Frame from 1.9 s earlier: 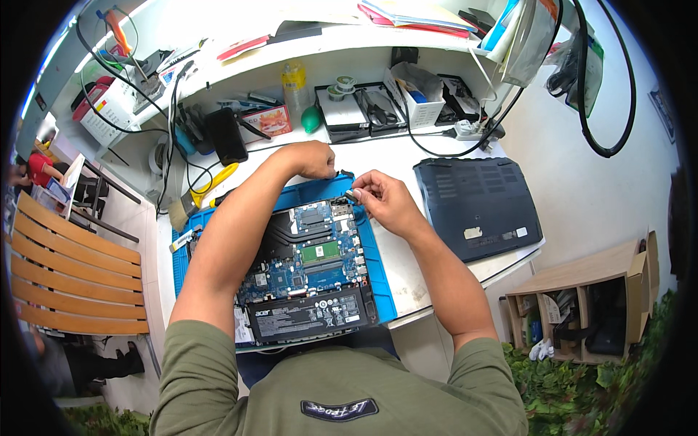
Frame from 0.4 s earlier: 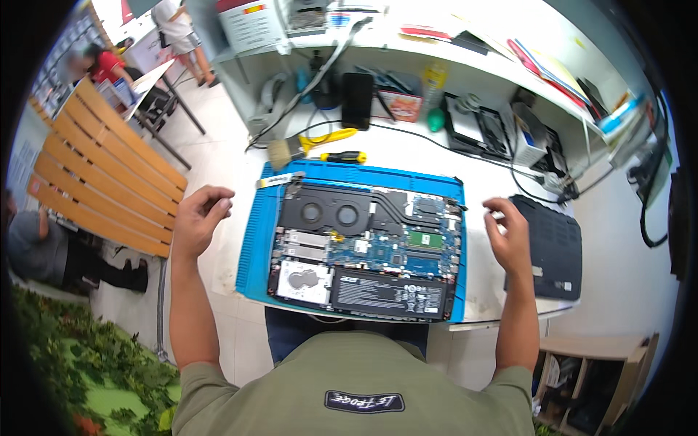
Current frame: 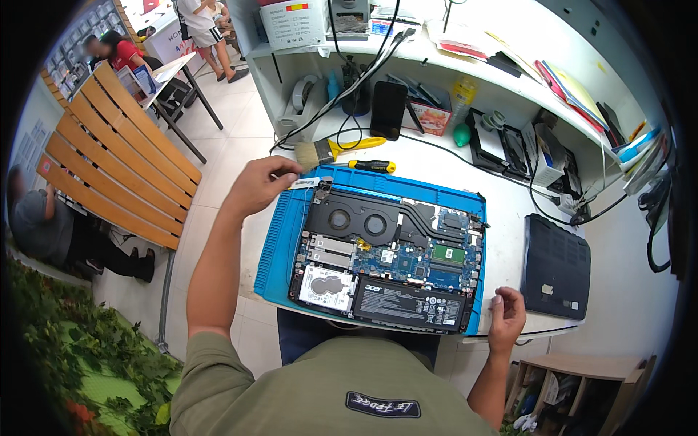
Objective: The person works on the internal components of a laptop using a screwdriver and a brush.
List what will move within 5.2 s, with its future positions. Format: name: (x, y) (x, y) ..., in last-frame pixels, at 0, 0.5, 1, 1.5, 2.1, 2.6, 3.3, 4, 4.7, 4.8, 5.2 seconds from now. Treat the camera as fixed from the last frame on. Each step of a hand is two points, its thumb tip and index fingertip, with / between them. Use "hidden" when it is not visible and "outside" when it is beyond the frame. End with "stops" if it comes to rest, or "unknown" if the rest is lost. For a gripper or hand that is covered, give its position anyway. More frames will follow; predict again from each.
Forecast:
yellow and black screwdriver: (369, 166) (369, 166) (374, 169) (381, 165) (298, 105) (285, 154) (285, 156) (309, 165) (308, 162) (309, 160) (310, 153)
left hand: (290, 178)/(296, 171) (311, 158)/(319, 152) (366, 176)/(373, 166) (371, 173)/(380, 157) (315, 124)/(285, 66) (302, 170)/(271, 118) (302, 173)/(278, 126) (320, 188)/(310, 135) (323, 199)/(328, 186) (323, 196)/(328, 184) (328, 189)/(323, 178)
right hand: (499, 297)/(499, 291) (502, 305)/(503, 300) (504, 310)/(505, 305) (503, 310)/(505, 305) (511, 303)/(513, 298) (510, 262)/(512, 256) (499, 267)/(502, 262) (408, 184)/(398, 157) (289, 170)/(269, 137) (284, 174)/(270, 136) (289, 152)/(282, 126)

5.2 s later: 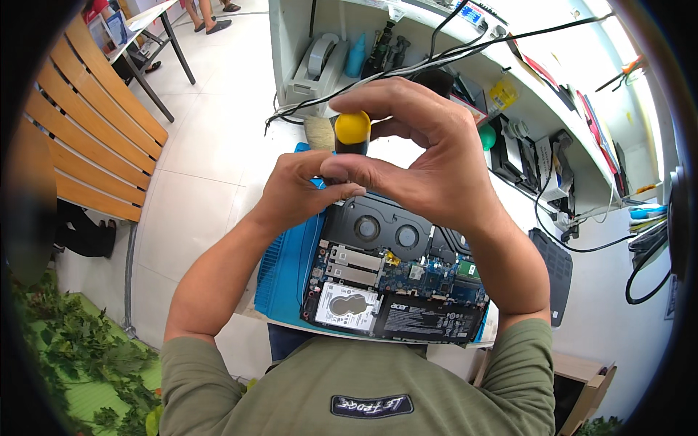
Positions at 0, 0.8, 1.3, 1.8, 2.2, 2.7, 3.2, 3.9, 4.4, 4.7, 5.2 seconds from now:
yellow and black screwdriver: (351, 145) (385, 164) (377, 157) (382, 151) (345, 141) (334, 147) (289, 104) (237, 106) (278, 104) (303, 122) (266, 126)
left hand: (357, 189)/(351, 173) (372, 200)/(369, 185) (363, 192)/(362, 179) (360, 193)/(363, 176) (352, 192)/(350, 175) (342, 192)/(340, 180) (336, 154)/(333, 143) (300, 143)/(297, 130) (326, 160)/(325, 141) (339, 171)/(335, 155) (310, 167)/(310, 153)
right hand: (346, 152)/(341, 108) (353, 148)/(360, 108) (345, 137)/(357, 99) (361, 146)/(351, 96) (344, 149)/(329, 105) (357, 151)/(337, 107) (359, 185)/(359, 165) (510, 215)/(510, 210) (492, 222)/(487, 214) (498, 205)/(495, 197) (496, 214)/(492, 208)

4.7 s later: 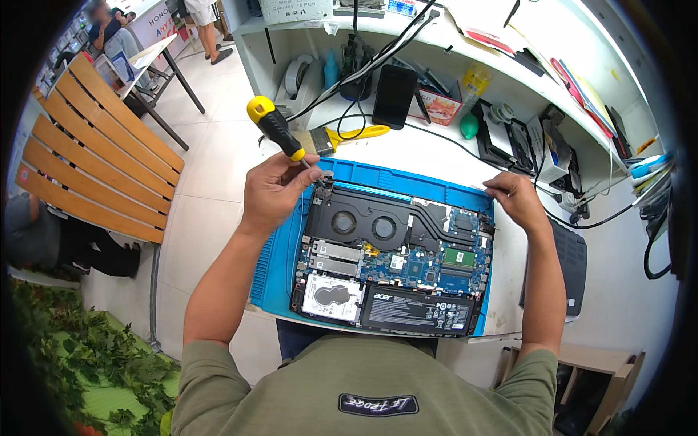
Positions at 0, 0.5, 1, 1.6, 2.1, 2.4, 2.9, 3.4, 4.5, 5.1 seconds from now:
yellow and black screwdriver: (281, 134) (253, 141) (249, 143) (245, 144) (278, 139) (303, 140) (311, 140) (314, 152) (312, 138) (308, 141)
left hand: (316, 172)/(313, 159) (296, 172)/(294, 160) (294, 174)/(293, 160) (294, 173)/(290, 157) (315, 174)/(315, 160) (328, 177)/(324, 170) (330, 179)/(323, 176) (328, 183)/(325, 174) stops
right hand: (490, 192)/(486, 185) (490, 201)/(486, 196) (477, 203)/(478, 202) (361, 170)/(361, 166) (348, 146)/(340, 135) (301, 158)/(277, 102) (291, 154)/(298, 113) (300, 166)/(296, 124) (288, 142)/(285, 121) (291, 146)/(288, 117)

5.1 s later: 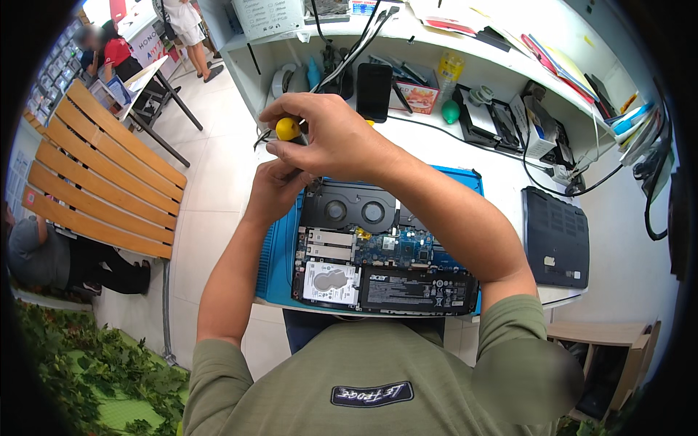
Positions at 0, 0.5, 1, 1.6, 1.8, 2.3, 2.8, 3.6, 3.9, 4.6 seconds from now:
yellow and black screwdriver: (292, 141) (305, 136) (288, 139) (270, 134) (276, 135) (264, 134) (264, 134) (257, 133) (259, 134) (264, 133)
small metal hinge bracket: (314, 184) (314, 184) (314, 184) (314, 184) (314, 184) (314, 183) (310, 171) (324, 156) (320, 156) (344, 145)
left hand: (316, 176)/(310, 168) (319, 175)/(315, 165) (313, 164)/(306, 157) (300, 155)/(292, 146) (303, 158)/(295, 149) (292, 156)/(283, 149) stops
right hand: (274, 144)/(270, 120) (271, 135)/(272, 124) (326, 168)/(325, 161) (343, 163)/(336, 159) (337, 166)/(339, 161) (321, 180)/(324, 175) (314, 175)/(316, 167) (327, 151)/(333, 152) (325, 152)/(328, 147) (346, 141)/(345, 138)

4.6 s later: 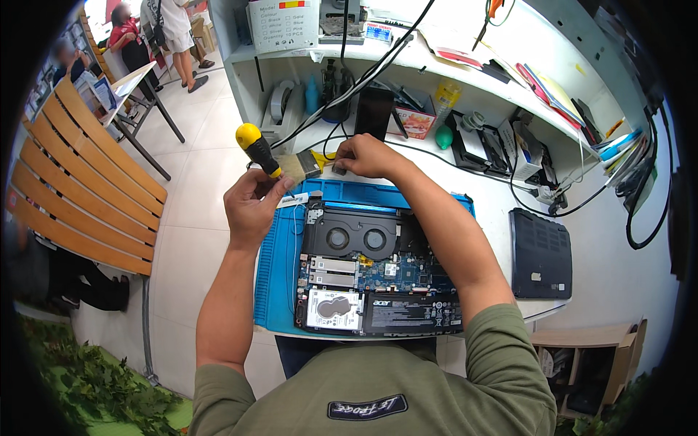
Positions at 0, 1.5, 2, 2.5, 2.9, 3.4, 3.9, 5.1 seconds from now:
yellow and black screwdriver: (263, 155) (258, 153) (259, 153) (255, 150) (485, 180) (478, 182) (477, 183) (481, 193)
left hand: (288, 181)/(280, 176) (285, 181)/(278, 177) (285, 183)/(278, 176) (296, 185)/(296, 172) (470, 215)/(476, 206) (460, 218)/(461, 210) (459, 219)/(459, 210) (461, 224)/(462, 214)
right hand: (341, 164)/(338, 161) (337, 164)/(334, 159) (358, 177)/(362, 172) (516, 223)/(516, 220) (505, 202)/(507, 163) (489, 198)/(503, 161) (485, 197)/(504, 163) (492, 209)/(493, 169)

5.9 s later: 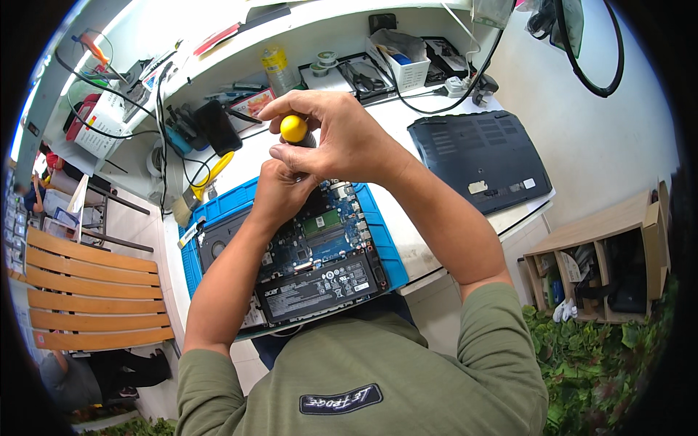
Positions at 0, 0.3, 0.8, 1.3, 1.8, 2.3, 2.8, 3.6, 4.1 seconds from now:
yellow and black screwdriver: (302, 140) (303, 138) (270, 129) (136, 199) (126, 264) (281, 137) (298, 128) (302, 140) (314, 130)
left hand: (325, 172)/(320, 161) (325, 175)/(317, 166) (316, 156)/(310, 154) (183, 193)/(177, 188) (161, 247)/(154, 245) (317, 170)/(306, 164) (322, 169)/(316, 162) (326, 171)/(319, 164) (338, 168)/(331, 159)
right hand: (277, 147)/(264, 118) (273, 145)/(265, 124) (340, 170)/(338, 161) (270, 165)/(288, 164) (226, 194)/(221, 196) (274, 147)/(237, 113) (280, 144)/(292, 107) (287, 159)/(278, 111) (282, 133)/(275, 109)

